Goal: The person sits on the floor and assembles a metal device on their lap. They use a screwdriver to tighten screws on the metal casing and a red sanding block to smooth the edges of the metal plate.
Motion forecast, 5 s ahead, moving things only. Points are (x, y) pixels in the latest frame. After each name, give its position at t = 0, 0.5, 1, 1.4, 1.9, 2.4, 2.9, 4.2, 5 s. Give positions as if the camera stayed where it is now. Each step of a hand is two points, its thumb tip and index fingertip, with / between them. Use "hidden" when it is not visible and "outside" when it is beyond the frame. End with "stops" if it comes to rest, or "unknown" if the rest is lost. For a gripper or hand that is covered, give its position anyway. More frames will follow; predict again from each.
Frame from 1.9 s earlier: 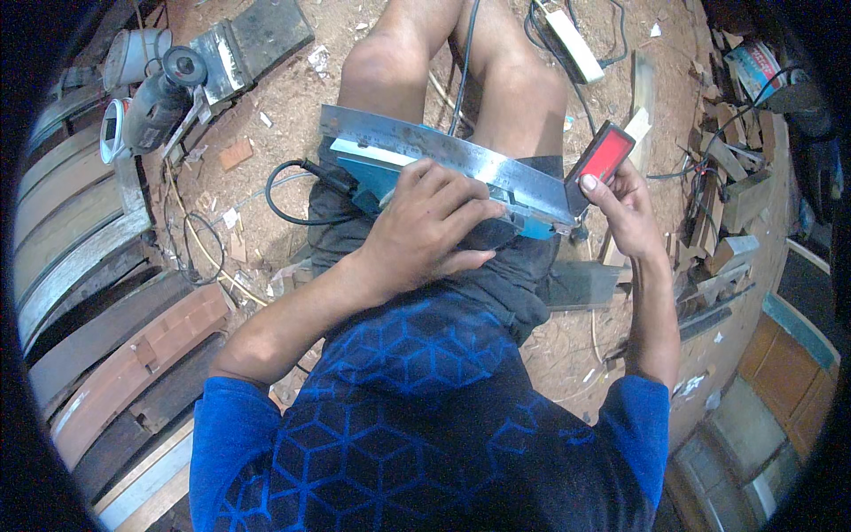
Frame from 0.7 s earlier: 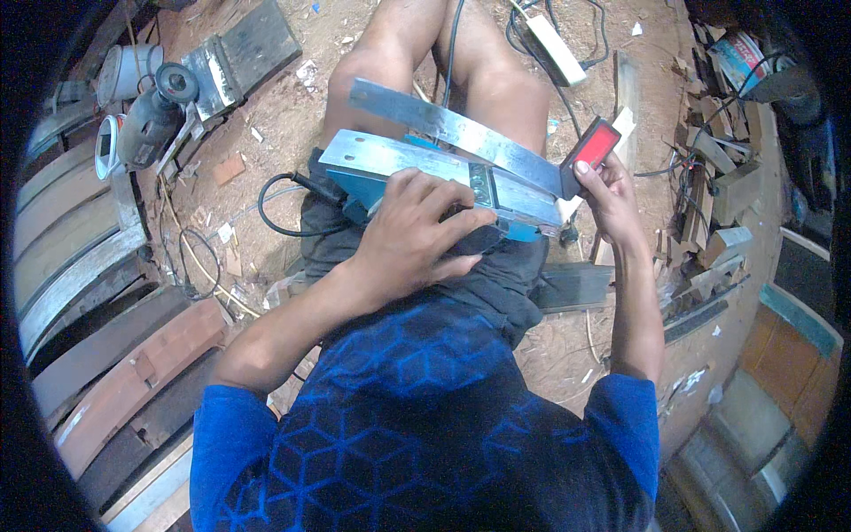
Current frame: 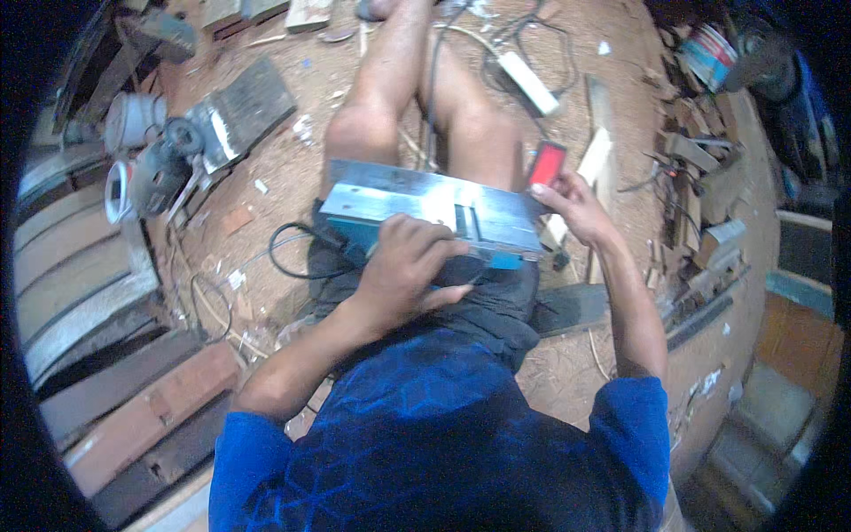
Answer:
steel try square with red and black handle: (465, 194) (471, 199) (567, 175) (550, 222) (506, 221) stops
black T-handle socket wrench: hidden hidden hidden hidden hidden (570, 212) (477, 205) (476, 199) (510, 199)
left hand: (463, 291)/(464, 247) (465, 294)/(461, 250) (469, 294)/(475, 254) (458, 301)/(472, 269) (468, 303)/(481, 267) stops
right hand: (533, 190)/(537, 175) (535, 193)/(535, 176) (580, 198)/(581, 191) (547, 260)/(557, 262) (511, 300)/(504, 284) (592, 204)/(586, 215) (480, 199)/(506, 216) (474, 228)/(474, 222) (476, 181)/(493, 197)

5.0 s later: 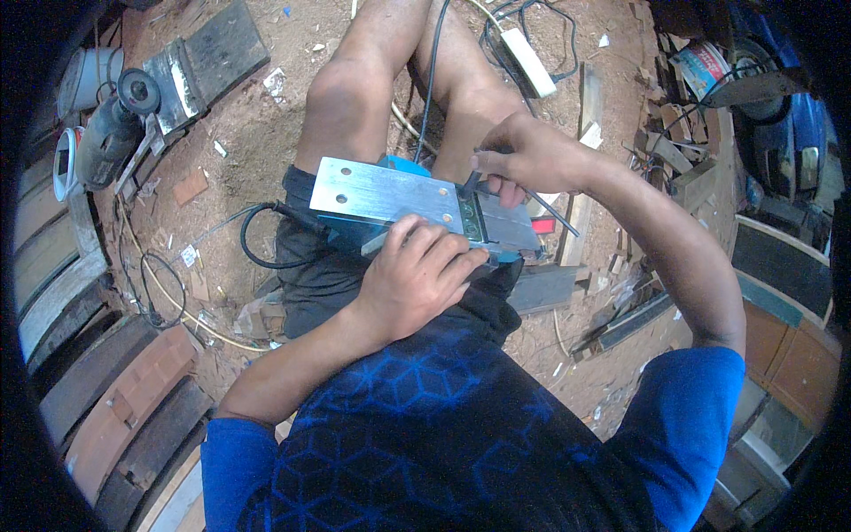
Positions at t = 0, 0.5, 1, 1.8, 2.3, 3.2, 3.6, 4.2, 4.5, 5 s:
teal electric planer with metal sole: (419, 210) (421, 210) (419, 211) (429, 215) (440, 236) (447, 189) stops
black T-handle socket wrench: (516, 185) (483, 159) (479, 157) (543, 198) stops
left hand: (462, 290)/(481, 255) (462, 290)/(481, 255) (462, 290)/(481, 254) (432, 161)/(415, 154) (409, 253)/(373, 211) (423, 128)/(419, 129) stops
right hand: (475, 161)/(490, 178) (473, 182)/(466, 172) (474, 181)/(466, 171) (550, 209)/(559, 195) (498, 264)/(481, 231) (512, 158)/(501, 137) (511, 152)/(497, 132) (499, 150)/(489, 131) stops

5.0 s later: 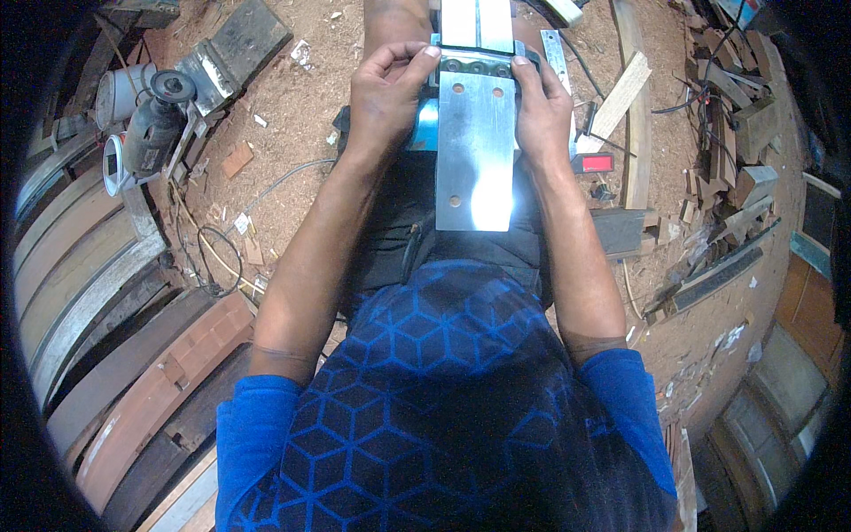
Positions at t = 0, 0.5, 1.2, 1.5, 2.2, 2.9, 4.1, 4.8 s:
teal electric planer with metal sole: (475, 112) (475, 111) (474, 113) (476, 114) (474, 115) (475, 117) (480, 122) (486, 125)
left hand: (435, 52)/(431, 52) (434, 52)/(430, 54) (434, 53)/(432, 54) (435, 53)/(429, 57) (441, 55)/(430, 54) (448, 54)/(431, 49) (453, 66)/(441, 61) (435, 79)/(420, 68)
right hand: (516, 62)/(511, 52) (517, 62)/(508, 54) (514, 63)/(510, 56) (514, 64)/(513, 56) (516, 63)/(514, 57) (517, 65)/(524, 67) (478, 97)/(477, 79) (559, 98)/(561, 87)

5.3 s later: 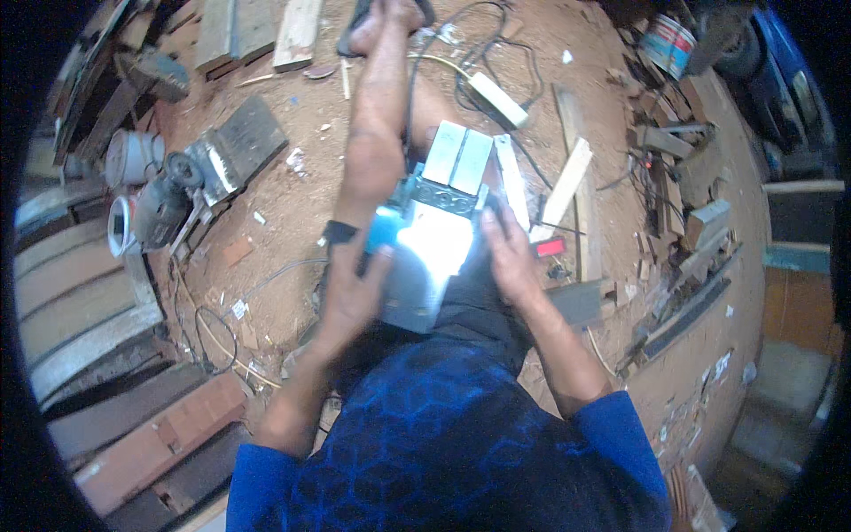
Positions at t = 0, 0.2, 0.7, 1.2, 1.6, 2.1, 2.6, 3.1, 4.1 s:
teal electric planer with metal sole: (436, 229) (421, 230) (412, 215) (407, 223) (408, 225) (408, 223) (409, 223) (400, 223) (398, 225)
steel try square with red and black handle: (517, 197) (517, 197) (510, 189) (542, 198) (470, 152) (430, 179) stops
left hand: (384, 251)/(370, 229) (372, 189)/(370, 192) (455, 273)/(455, 232) (437, 280)/(449, 238) (441, 276)/(462, 239) (442, 276)/(459, 233) (445, 275)/(458, 231) (446, 276)/(457, 232) (445, 280)/(448, 237)
right hand: (485, 215)/(489, 191) (461, 281)/(478, 247) (533, 241)/(562, 249) (594, 229)/(600, 222) (553, 148)/(548, 142) (503, 135)/(494, 139) (496, 135)/(488, 140) (498, 153)/(497, 140) (501, 155)/(500, 138)

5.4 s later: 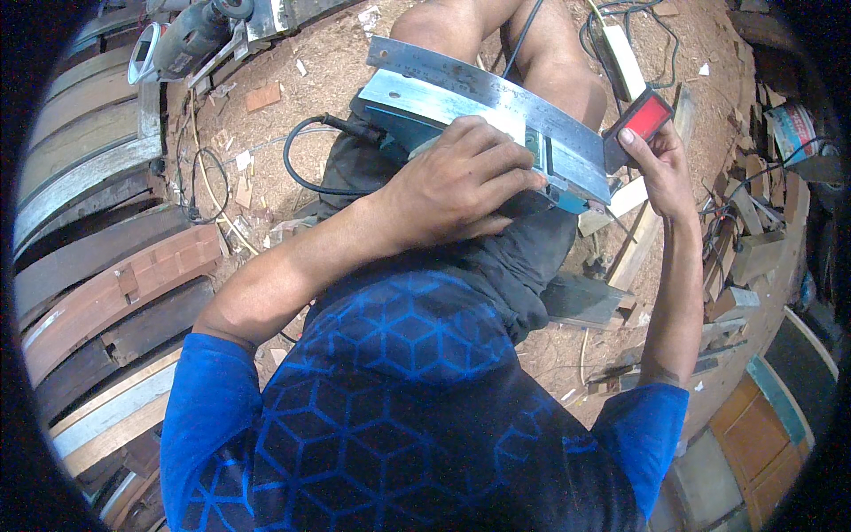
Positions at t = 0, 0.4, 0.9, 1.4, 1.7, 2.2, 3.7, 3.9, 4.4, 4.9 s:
steel try square with red and black handle: (525, 106) (525, 106) (525, 107) (528, 107) (526, 124) (518, 124) (531, 111) (522, 124) stops
right hand: (623, 132)/(623, 115) (623, 133)/(624, 115) (623, 132)/(626, 114) (626, 134)/(626, 117) (638, 158)/(641, 134) (628, 160)/(631, 137) (639, 153)/(643, 128) (631, 162)/(635, 136) stops

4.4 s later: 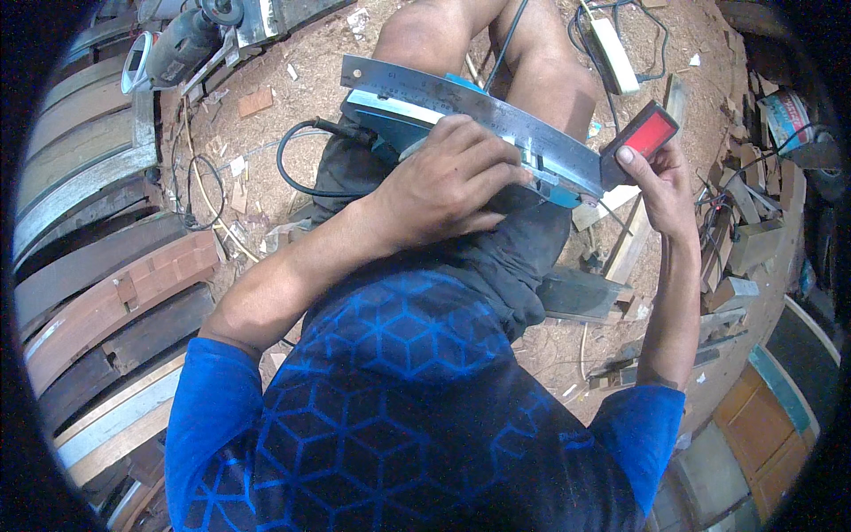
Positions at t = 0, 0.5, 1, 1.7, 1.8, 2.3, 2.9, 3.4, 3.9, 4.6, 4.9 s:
teal electric planer with metal sole: (465, 146) (465, 146) (474, 134) stops
steel try square with red and black handle: (511, 121) (510, 121) (527, 89) (518, 93) (517, 93) (517, 94) (517, 95) (517, 95) (516, 102) (514, 101) (521, 102)
right hand: (621, 152)/(624, 128) (620, 154)/(624, 130) (639, 135)/(638, 118) (614, 115)/(613, 103) (613, 113)/(612, 103) (610, 114)/(609, 101) (609, 117)/(611, 99) (607, 117)/(610, 100) (614, 126)/(614, 108) (614, 127)/(613, 110) (623, 132)/(624, 116)

